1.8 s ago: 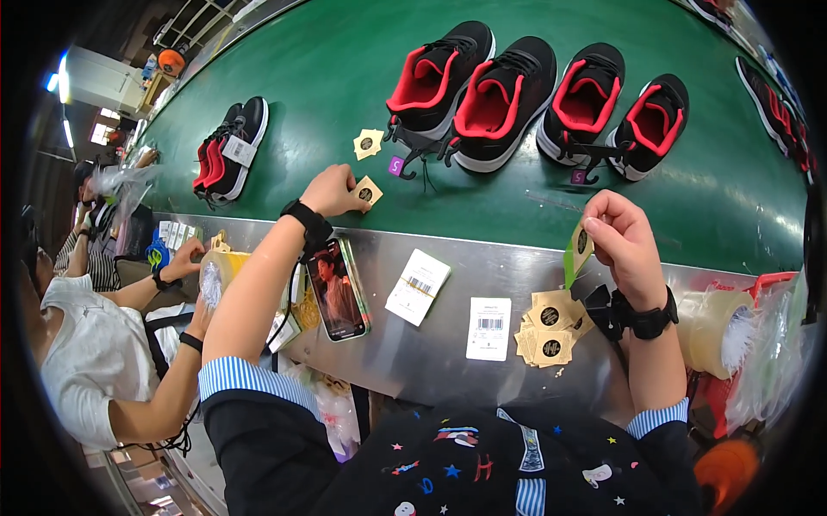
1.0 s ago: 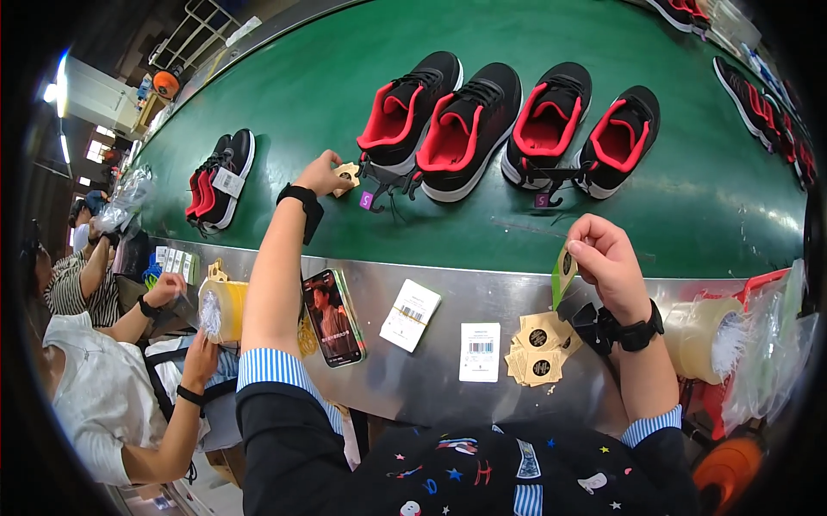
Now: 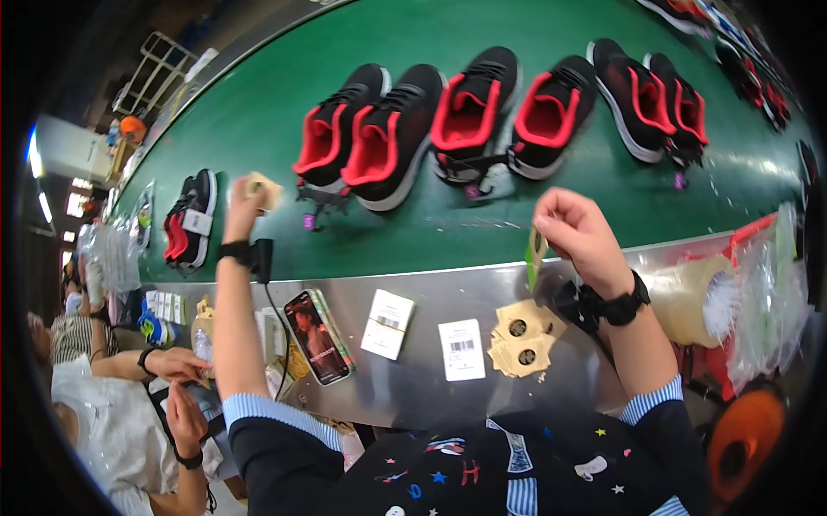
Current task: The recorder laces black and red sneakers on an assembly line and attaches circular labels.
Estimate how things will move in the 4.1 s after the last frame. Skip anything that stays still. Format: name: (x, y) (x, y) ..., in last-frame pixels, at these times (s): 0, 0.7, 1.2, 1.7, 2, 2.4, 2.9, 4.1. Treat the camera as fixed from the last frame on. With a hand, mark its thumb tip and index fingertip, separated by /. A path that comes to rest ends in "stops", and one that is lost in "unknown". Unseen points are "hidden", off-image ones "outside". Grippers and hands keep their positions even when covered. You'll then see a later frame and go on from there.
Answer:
black and red sneaker pair: (512, 119) (512, 119) (511, 119) (491, 132) (483, 136) (465, 142) (448, 155) (404, 160)
bundle of hang tags: (535, 255) (598, 218) (584, 165) (568, 123) (567, 117) (538, 125) (496, 138) (470, 144)
left hand: (266, 191)/(259, 182) (522, 307)/(550, 280) (501, 182)/(487, 160) (491, 122)/(489, 112) (490, 125)/(489, 117) (481, 123)/(477, 119) (495, 97)/(490, 98) (469, 113)/(469, 110)
right hand: (535, 220)/(539, 225) (585, 179)/(584, 182) (571, 166)/(571, 168) (527, 124)/(529, 126) (521, 125)/(524, 126) (512, 121)/(505, 114) (523, 111)/(512, 113) (493, 114)/(486, 113)

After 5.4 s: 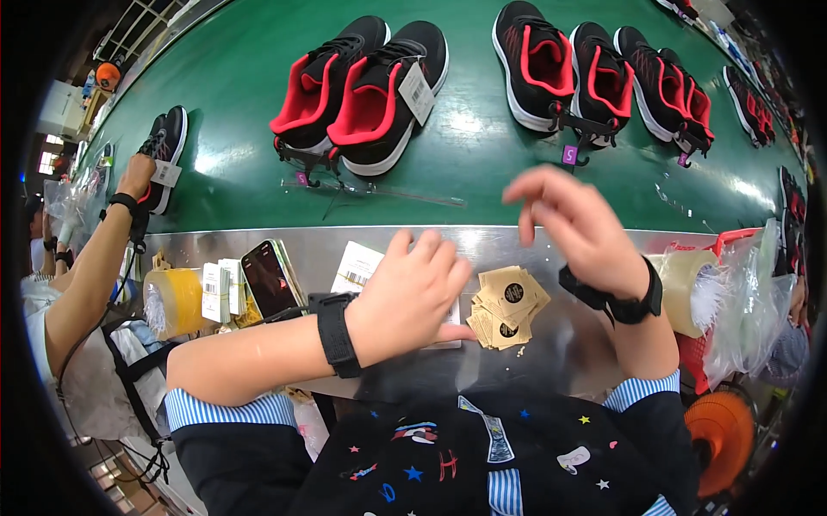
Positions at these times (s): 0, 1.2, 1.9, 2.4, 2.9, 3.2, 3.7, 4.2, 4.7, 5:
black and red sneaker pair: (665, 90) (665, 90) (665, 90) (665, 90) (665, 90) (648, 82) (571, 93) (602, 110) (567, 104) (560, 104)
bundle of hang tags: hidden (538, 289) (572, 253) (586, 245) (599, 266) (578, 253) (615, 251) hidden hidden hidden
left hand: (460, 315)/(457, 273) (524, 263)/(523, 249) (551, 246)/(541, 237) (561, 211)/(556, 216) (672, 160)/(670, 117) (652, 132)/(639, 99) (555, 154)/(543, 117) (600, 118)/(599, 96) (577, 110)/(575, 100) (571, 108)/(568, 98)
right hand: (539, 209)/(516, 194) (547, 266)/(530, 263) (573, 244)/(569, 208) (585, 237)/(578, 219) (592, 224)/(581, 222) (576, 218)/(567, 217) (611, 206)/(603, 206) (619, 131)/(615, 132) (594, 123)/(593, 126) (592, 117)/(590, 120)

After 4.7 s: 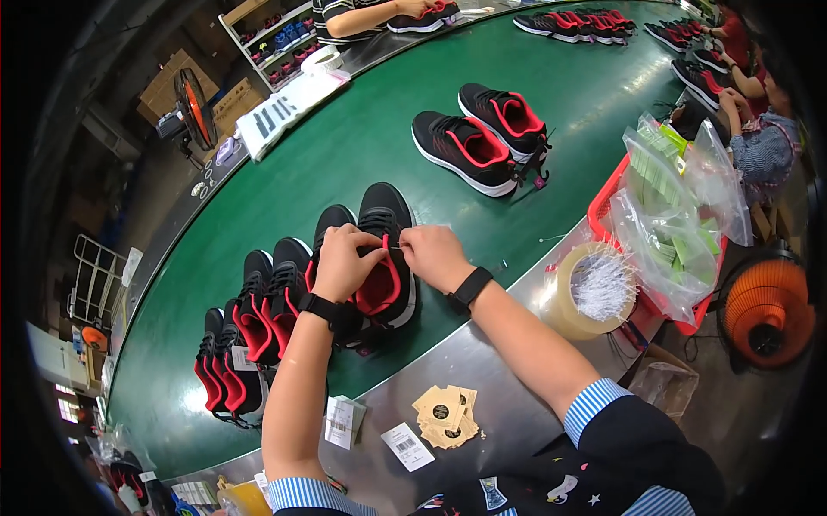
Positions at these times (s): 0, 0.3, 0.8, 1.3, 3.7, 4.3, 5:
black and red sneaker pair: (368, 258) (363, 263) (357, 269) (349, 275) (300, 322) stops
bundle of hang tags: hidden hidden hidden (380, 270) (331, 316) stops
bundle of hang tags: hidden hidden hidden hidden hidden (436, 431) (437, 397)
left hand: (380, 253)/(375, 244) (375, 256)/(370, 248) (362, 264)/(362, 257) (340, 240)/(343, 247) (423, 449)/(404, 421) (428, 421)/(437, 411) (439, 387)/(428, 376)
right hand: (403, 246)/(406, 247) (394, 247)/(398, 247) (381, 256)/(382, 254) (384, 253)/(379, 250) (435, 381)/(434, 378) (473, 403)/(484, 387) (464, 366)/(442, 355)

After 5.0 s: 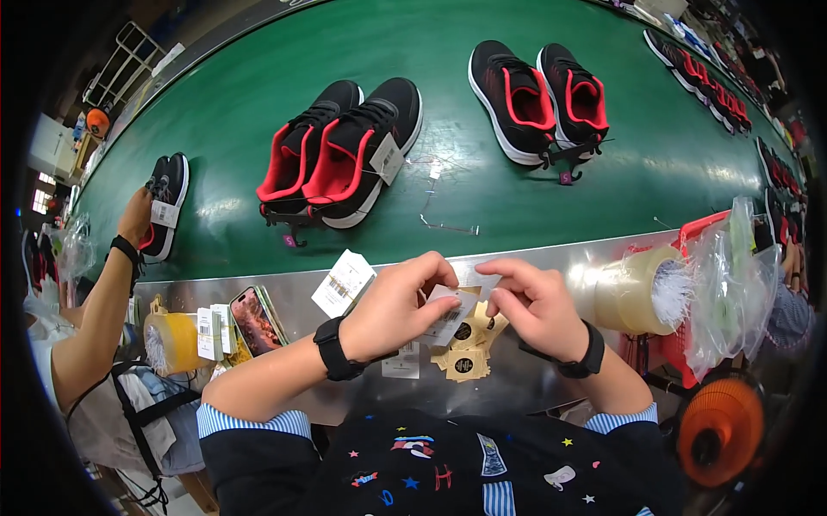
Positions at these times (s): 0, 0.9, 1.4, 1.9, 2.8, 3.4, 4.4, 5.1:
black and red sneaker pair: (539, 103) (539, 103) (514, 106) (434, 144) (416, 148) (410, 148) (384, 141) (384, 141)
black and red sneaker pair: hidden hidden (690, 101) (690, 101) (690, 101) (690, 101) (690, 101) (614, 120)
bundle of hang tags: (448, 313) (495, 292) (556, 287) hidden hidden (461, 159) hidden (421, 166)
left hand: (456, 304)/(450, 285) (509, 265)/(505, 263) (587, 161)/(557, 121) (456, 206)/(427, 172) (453, 152)/(452, 142) (456, 123)/(452, 123) (579, 141)/(573, 110) (580, 186)/(581, 135)
right hand: (495, 295)/(481, 269) (520, 278)/(518, 278) (571, 262)/(571, 262) (543, 202)/(544, 206) (474, 149)/(477, 148) (481, 147)/(476, 143) (536, 193)/(532, 163) (550, 256)/(542, 252)

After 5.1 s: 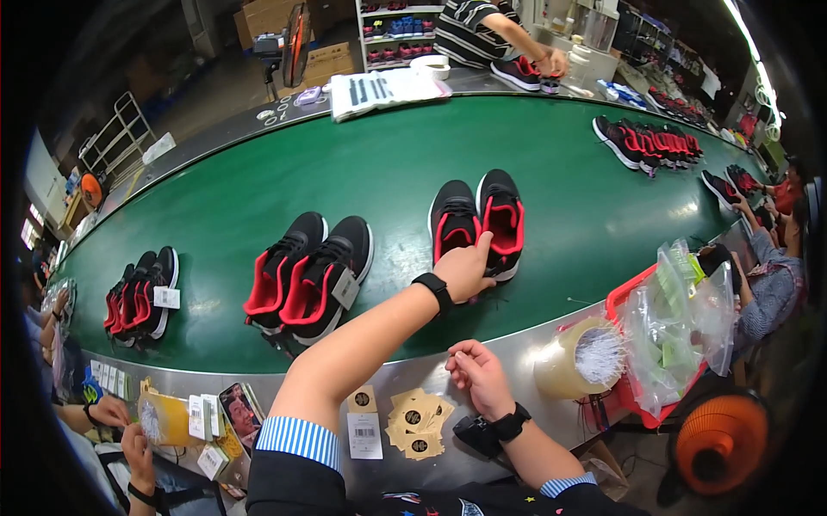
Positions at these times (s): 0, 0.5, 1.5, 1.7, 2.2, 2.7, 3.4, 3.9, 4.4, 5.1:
black and red sneaker pair: (477, 230) (461, 263) (246, 250) (245, 284) stops
black and red sneaker pair: hidden hidden (478, 216) (478, 216) (478, 216) (467, 225) (375, 281) stops
bundle of hang tags: hidden hidden hidden hidden hidden hidden (370, 434) (379, 430) (393, 428) (412, 431)
left hand: (491, 284)/(486, 237) (452, 327)/(443, 284) (261, 302)/(259, 261) (345, 333)/(348, 295) (418, 333)/(426, 287) (496, 273)/(480, 240) (365, 444)/(364, 412) (366, 421)/(388, 412) (386, 419)/(385, 409) (410, 430)/(418, 424)
right hand: (457, 353)/(450, 350) (458, 345)/(450, 343) (444, 349)/(436, 350) (447, 346)/(440, 347) (443, 365)/(435, 366) (466, 414)/(458, 407) (418, 414)/(423, 399) (415, 409)/(419, 406) (577, 294)/(590, 282) (489, 390)/(466, 358)

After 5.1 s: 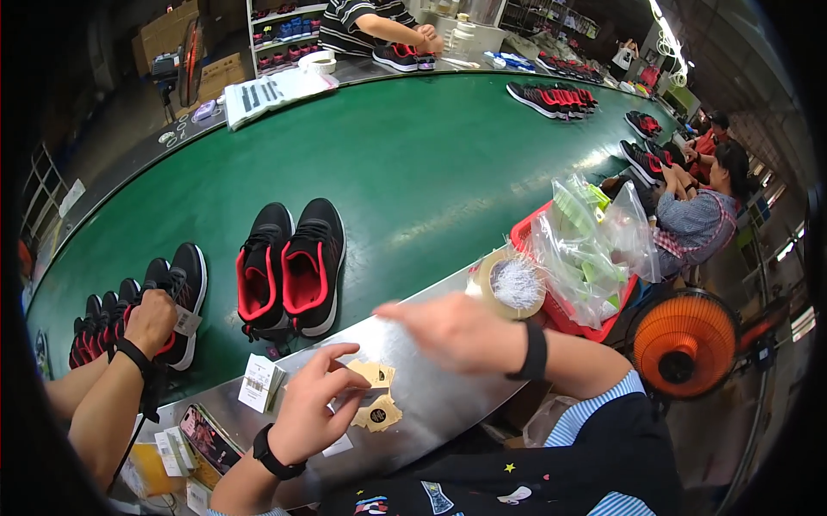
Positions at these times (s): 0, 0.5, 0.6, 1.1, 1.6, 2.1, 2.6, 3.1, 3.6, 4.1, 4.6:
bundle of hang tags: (359, 396) (346, 388) (358, 382) (354, 367) (348, 364) (340, 366) (341, 349) (342, 347) (323, 279) hidden hidden
left hand: (357, 396)/(362, 387) (338, 384)/(343, 378) (348, 381)/(351, 373) (345, 359)/(339, 348) (341, 358)/(338, 346) (334, 347)/(337, 338) (338, 345)/(336, 330) (324, 327)/(332, 320) (307, 251)/(308, 242) (313, 260)/(308, 255) (311, 263)/(309, 257)
right hand: (416, 333)/(384, 306) (397, 348)/(383, 346) (408, 331)/(389, 324) (375, 356)/(358, 334) (361, 356)/(346, 330) (355, 344)/(345, 325) (355, 338)/(347, 320) (346, 329)/(340, 313) (339, 255)/(340, 256) (357, 238)/(357, 241) (331, 254)/(332, 253)

